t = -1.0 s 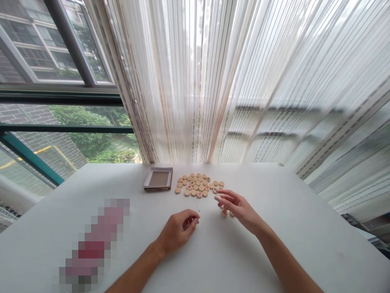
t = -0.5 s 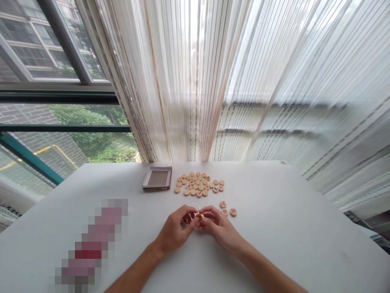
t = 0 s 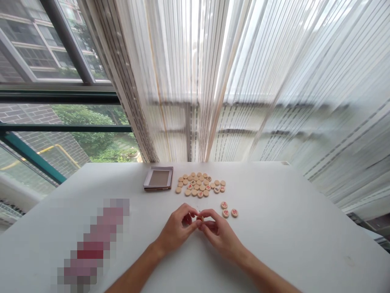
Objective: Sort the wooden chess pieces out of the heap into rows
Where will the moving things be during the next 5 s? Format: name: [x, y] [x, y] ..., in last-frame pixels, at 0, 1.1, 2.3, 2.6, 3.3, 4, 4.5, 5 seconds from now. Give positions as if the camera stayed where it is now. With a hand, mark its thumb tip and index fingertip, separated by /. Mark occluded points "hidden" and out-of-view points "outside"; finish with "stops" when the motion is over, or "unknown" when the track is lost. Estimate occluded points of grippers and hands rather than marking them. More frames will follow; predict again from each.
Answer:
right hand: [201, 223]/[199, 217] [203, 218]/[203, 214] [205, 215]/[205, 220] [205, 216]/[203, 214] [203, 220]/[202, 216] [200, 226]/[200, 223] [200, 227]/[199, 224] [200, 223]/[199, 219]

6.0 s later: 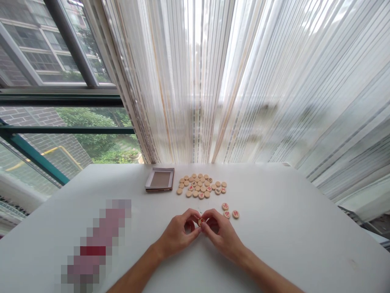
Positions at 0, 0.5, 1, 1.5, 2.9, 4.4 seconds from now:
right hand: [202, 222]/[202, 221] [202, 221]/[204, 224] [205, 220]/[203, 222] [220, 209]/[221, 211] [227, 203]/[225, 206] [217, 206]/[216, 212]

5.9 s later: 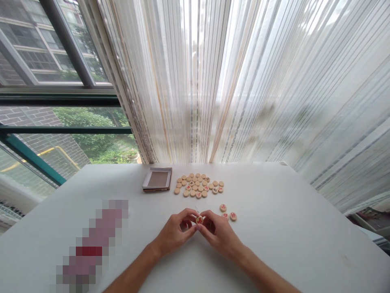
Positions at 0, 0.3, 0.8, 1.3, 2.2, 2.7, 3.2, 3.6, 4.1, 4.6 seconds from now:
round wooden chess piece with red character: [199, 219] [201, 222] [200, 222] [222, 196] [226, 193] [218, 204] [215, 206] stops
right hand: [199, 225]/[199, 223] [199, 225]/[202, 226] [203, 218]/[201, 225] [225, 195]/[221, 192] [227, 194]/[225, 191] [218, 203]/[217, 203] [214, 205]/[213, 205] [216, 209]/[214, 208] stops

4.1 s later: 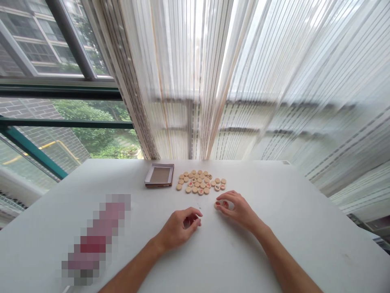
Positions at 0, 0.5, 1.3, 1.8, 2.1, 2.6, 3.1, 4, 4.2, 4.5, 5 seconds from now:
round wooden chess piece with dark green character: hidden hidden hidden hidden [195, 198] [200, 199] [208, 207] [223, 193] [218, 196] [204, 212] [203, 209]
left hand: [199, 221]/[202, 218] [199, 216]/[200, 217] [195, 208]/[198, 200] [200, 197]/[201, 182] [196, 208]/[200, 199] [199, 196]/[203, 196] [208, 201]/[213, 203] [207, 210]/[209, 191] [207, 207]/[210, 195] [204, 209]/[205, 207] [204, 213]/[203, 204]
right hand: [219, 206]/[218, 203] [219, 206]/[218, 202] [235, 186]/[228, 190] [237, 185]/[228, 188] [236, 185]/[228, 189] [214, 210]/[209, 203] [211, 211]/[207, 202] [224, 196]/[222, 190] [219, 200]/[216, 194] [204, 216]/[203, 210] [206, 213]/[203, 206]

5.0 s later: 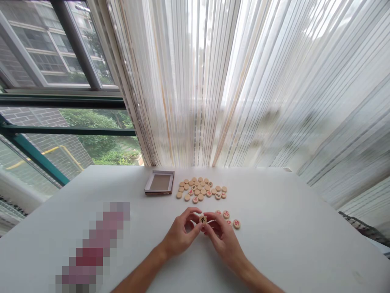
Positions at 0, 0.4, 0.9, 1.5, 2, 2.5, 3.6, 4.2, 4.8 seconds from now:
left hand: [204, 223]/[203, 214] [205, 225]/[206, 218] [206, 229]/[208, 222] [203, 222]/[204, 217] [203, 222]/[203, 216] [205, 224]/[206, 214] [204, 225]/[202, 224] [203, 223]/[204, 215] [204, 225]/[203, 219]
right hand: [206, 224]/[203, 216] [206, 223]/[205, 220] [209, 220]/[208, 224] [206, 224]/[205, 217] [206, 224]/[204, 216] [207, 222]/[204, 214] [205, 231]/[202, 227] [205, 223]/[204, 219] [209, 220]/[205, 220]

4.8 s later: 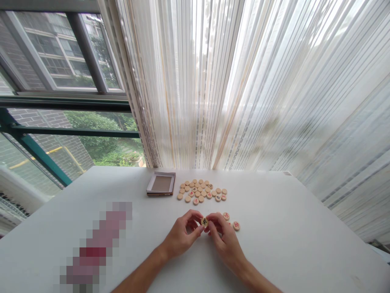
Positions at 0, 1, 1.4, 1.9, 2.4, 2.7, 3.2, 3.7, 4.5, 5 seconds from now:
left hand: [205, 226]/[204, 220] [207, 232]/[208, 226] [206, 232]/[206, 224] [202, 221]/[204, 218] [205, 226]/[202, 220] [204, 224]/[202, 223] [201, 219]/[202, 219] [204, 225]/[203, 218] [207, 230]/[205, 223] [208, 233]/[207, 228]
right hand: [209, 221]/[206, 221] [205, 226]/[208, 229] [209, 222]/[209, 227] [206, 224]/[204, 220] [205, 227]/[203, 221] [203, 229]/[202, 226] [205, 226]/[203, 221] [208, 224]/[205, 218] [205, 226]/[206, 225] [205, 226]/[208, 229]

